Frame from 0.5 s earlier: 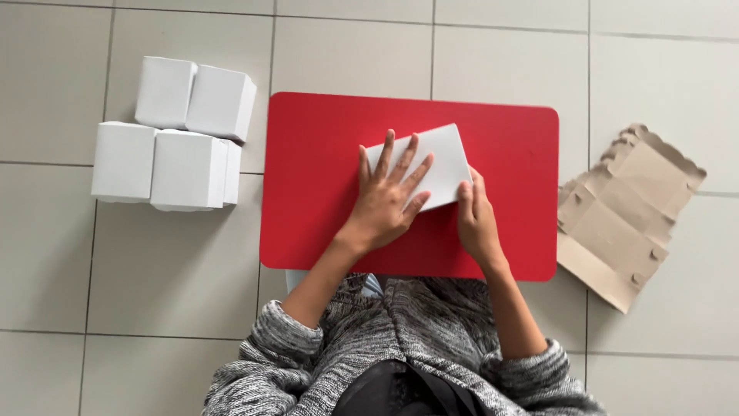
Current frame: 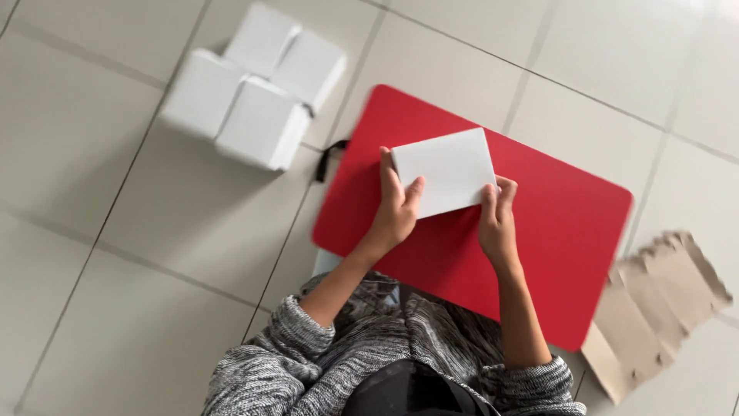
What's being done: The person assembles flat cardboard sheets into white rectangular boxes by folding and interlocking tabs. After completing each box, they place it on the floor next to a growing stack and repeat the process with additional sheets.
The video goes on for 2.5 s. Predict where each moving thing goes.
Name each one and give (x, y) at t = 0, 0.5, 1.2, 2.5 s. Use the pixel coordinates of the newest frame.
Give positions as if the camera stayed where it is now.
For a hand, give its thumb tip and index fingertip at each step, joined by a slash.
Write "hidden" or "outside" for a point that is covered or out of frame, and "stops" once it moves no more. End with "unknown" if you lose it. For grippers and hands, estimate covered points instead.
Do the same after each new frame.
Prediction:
white cardboard box: (445, 172) (261, 137) (402, 133) (191, 232)
left hand: (419, 184)/(385, 154) (241, 159)/(193, 144) (383, 151)/(349, 130) (452, 247)/(471, 229)
right hand: (489, 188)/(488, 182) (339, 143)/(330, 115) (404, 176)/(423, 135) (482, 235)/(479, 220)

